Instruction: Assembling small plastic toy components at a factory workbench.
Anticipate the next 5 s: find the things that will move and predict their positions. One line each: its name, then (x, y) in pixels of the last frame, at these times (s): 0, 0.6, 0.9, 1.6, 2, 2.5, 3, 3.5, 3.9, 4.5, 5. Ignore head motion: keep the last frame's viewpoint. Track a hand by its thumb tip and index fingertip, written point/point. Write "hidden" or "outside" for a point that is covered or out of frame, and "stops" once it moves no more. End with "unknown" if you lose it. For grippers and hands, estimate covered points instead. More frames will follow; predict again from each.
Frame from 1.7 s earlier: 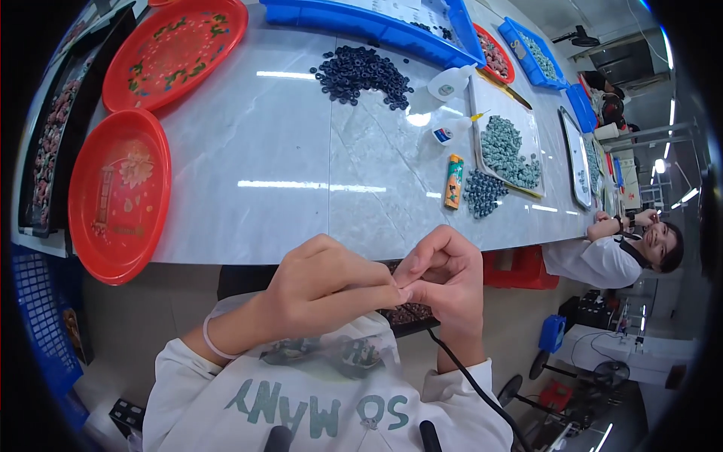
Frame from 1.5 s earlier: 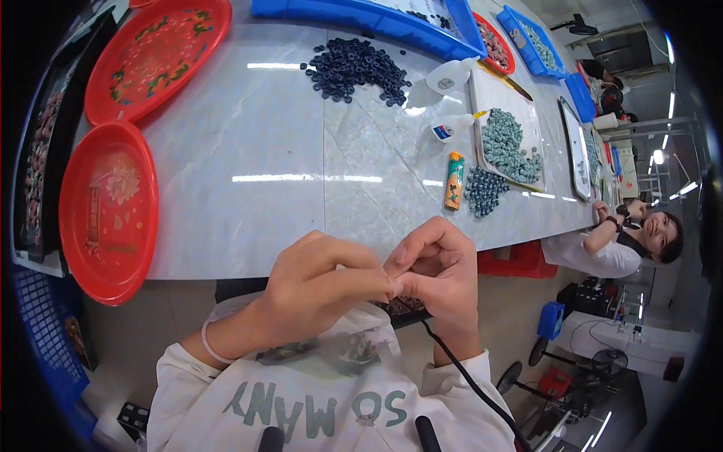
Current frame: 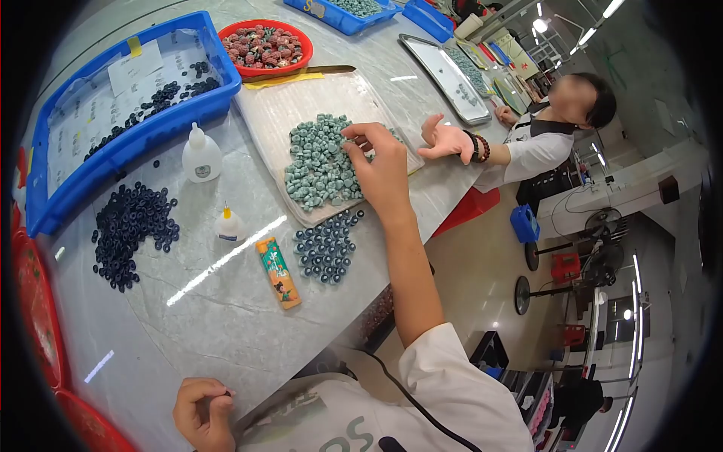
dark navy plastic ring: (228, 393) (234, 391) (233, 390) (231, 388) (227, 388) (225, 381) (200, 374) (175, 365) stops
left hand: (225, 396)/(218, 389) (228, 392)/(225, 388) (230, 392)/(226, 387) (228, 388)/(222, 386) (227, 388)/(220, 387) (224, 382)/(220, 381) (221, 384)/(220, 380) (144, 398)/(130, 388) unknown
right hand: (350, 142)/(349, 133) (359, 135)/(359, 128) (356, 136)/(356, 131) (359, 137)/(359, 130) (355, 133)/(355, 128) (354, 132)/(353, 126) (366, 142)/(365, 137) (366, 132)/(364, 126) (360, 129)/(358, 124) (361, 134)/(358, 128) (354, 141)/(354, 131)

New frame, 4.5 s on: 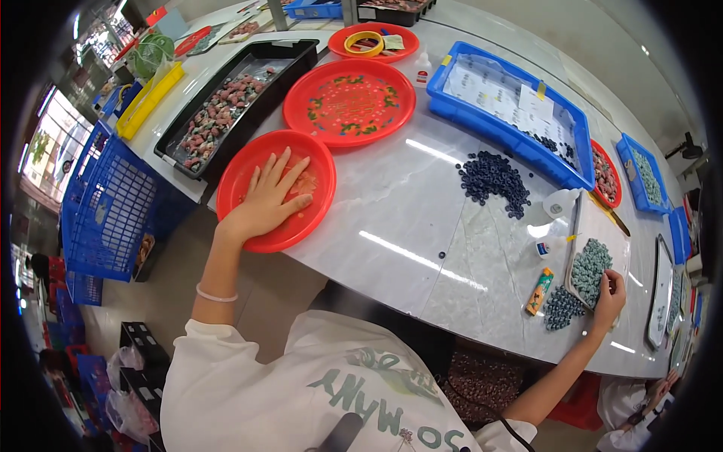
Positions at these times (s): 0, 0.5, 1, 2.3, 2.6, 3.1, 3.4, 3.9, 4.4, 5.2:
dark navy plastic ring: (442, 255) (442, 255) (442, 255) (442, 255) (442, 255) (442, 255) (437, 256) (428, 257) (420, 258) (447, 286)
left hand: (308, 201)/(304, 164) (314, 157)/(312, 128) (331, 130)/(340, 112) (337, 143)/(348, 122) (394, 271)/(405, 260) (405, 269)/(420, 255) (423, 274)/(439, 257) (407, 268)/(425, 260) (406, 258)/(413, 251) (441, 281)/(442, 280)
right hand: (605, 277)/(606, 272) (601, 277)/(605, 271) (535, 412)/(540, 409) (504, 387)/(504, 383) (586, 369)/(586, 363) (578, 335)/(585, 324) (564, 332)/(571, 323) (623, 341)/(630, 336) (581, 377)/(593, 373) (595, 297)/(597, 290)

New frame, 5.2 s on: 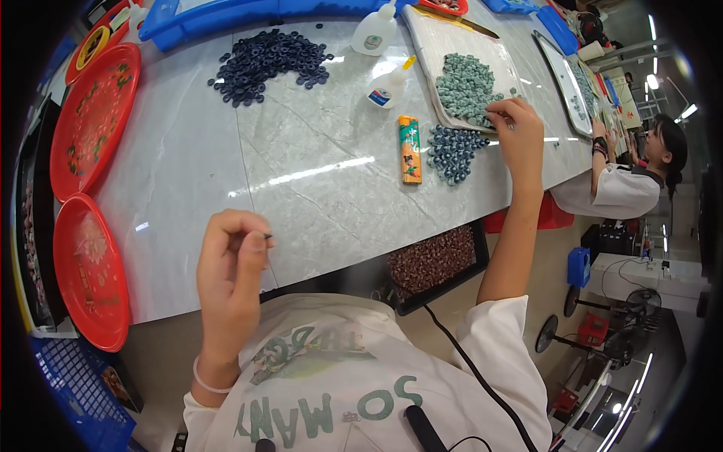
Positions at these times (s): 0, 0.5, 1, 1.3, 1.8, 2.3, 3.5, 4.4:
dark navy plastic ring: (268, 236) (286, 207) (283, 209) (285, 212) (297, 218) (308, 222) (330, 236) hidden
pale green plastic toy part: hidden (408, 181) (306, 213) (314, 216) (303, 219) (315, 221) (339, 235) hidden
left hand: (256, 234)/(260, 231) (271, 207)/(286, 201) (267, 203)/(283, 194) (270, 209)/(284, 203) (290, 223)/(283, 206) (300, 237)/(294, 216) (321, 253)/(313, 230) (325, 246)/(323, 226)
right hand: (495, 113)/(494, 105) (415, 190)/(411, 165) (310, 228)/(317, 206) (319, 229)/(323, 208) (313, 227)/(311, 216) (316, 232)/(320, 218) (340, 249)/(352, 238) (485, 172)/(487, 156)

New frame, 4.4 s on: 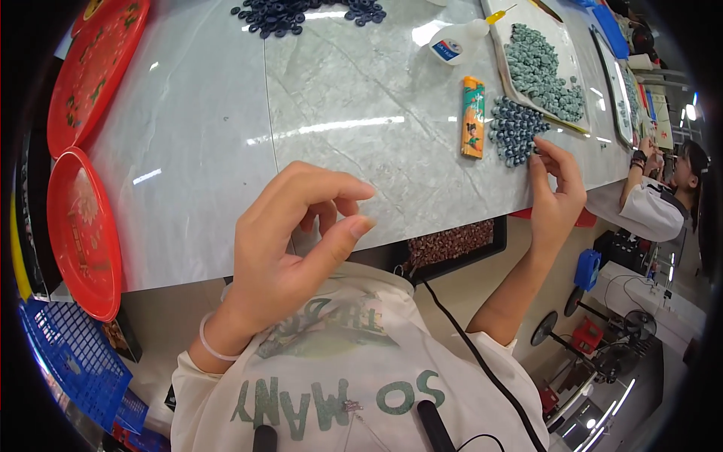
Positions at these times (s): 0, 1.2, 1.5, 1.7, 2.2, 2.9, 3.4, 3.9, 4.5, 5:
dark navy plastic ring: hidden hidden hidden hidden (372, 214) (359, 205) (359, 208) (388, 223) (387, 225) (403, 221)
pale green plastic toy part: hidden hidden hidden (575, 85) (520, 158) (369, 212) (366, 210) (395, 229) (396, 230) (413, 220)
left hand: (360, 223)/(363, 198) (273, 25)/(265, 25) (285, 25)/(274, 26) (276, 31)/(261, 28) (357, 217)/(361, 211) (349, 208)/(352, 198) (346, 212)/(352, 196) (376, 232)/(377, 204) (372, 229)/(372, 209) (369, 221)/(365, 198)
right hand: (538, 161)/(543, 145) (570, 90)/(571, 80) (580, 90)/(582, 83) (576, 90)/(580, 84) (528, 165)/(537, 149) (381, 223)/(383, 215) (389, 222)/(390, 218) (409, 230)/(412, 233) (405, 233)/(412, 234) (399, 229)/(416, 216)

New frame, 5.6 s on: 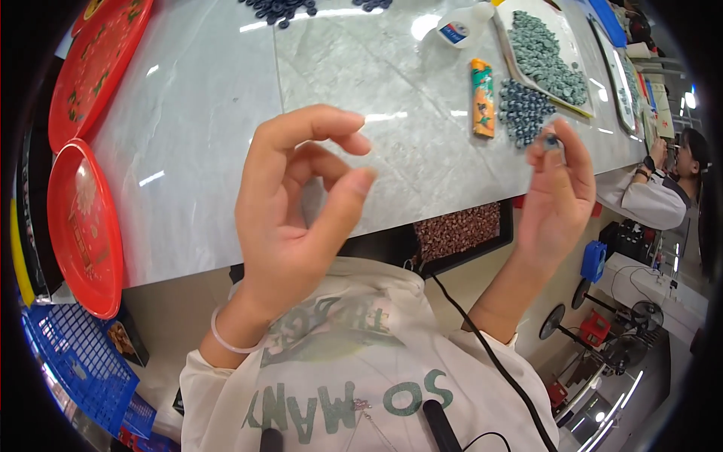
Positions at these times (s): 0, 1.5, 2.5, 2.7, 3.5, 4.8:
dark navy plastic ring: hidden hidden (348, 102) (364, 204) hidden (375, 166)
left hand: (370, 186)/(359, 133) (375, 176)/(379, 159) (323, 106)/(327, 99) (346, 208)/(351, 202) (351, 171)/(352, 161) (377, 174)/(362, 153)
right hand: (550, 154)/(555, 130) (559, 62)/(556, 51) (567, 60)/(569, 52) (574, 61)/(578, 56) (388, 191)/(397, 173) (387, 177)/(405, 162)

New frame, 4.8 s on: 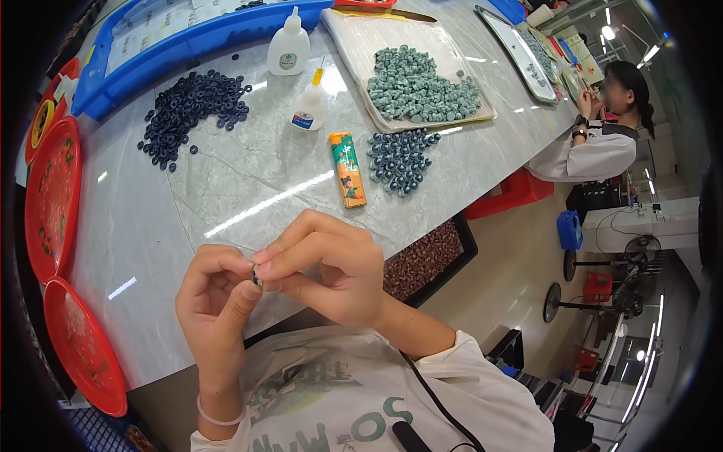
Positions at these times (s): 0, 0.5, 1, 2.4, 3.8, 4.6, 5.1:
dark navy plastic ring: (255, 278) (254, 279) (272, 270) (273, 260) (274, 279) (432, 179) hidden
pale green plastic toy part: (258, 272) (258, 281) (277, 266) (279, 263) (279, 278) hidden hidden
left hand: (259, 283)/(247, 268) (259, 285)/(247, 271) (265, 285)/(258, 264) (254, 271)/(260, 264) (261, 285)/(261, 271) (277, 286)/(272, 269) (280, 285)/(277, 270)
right hand: (271, 281)/(267, 274) (274, 278)/(269, 272) (277, 276)/(285, 258) (283, 268)/(288, 267) (277, 287)/(280, 284) (433, 191)/(432, 171) (447, 172)/(442, 153)

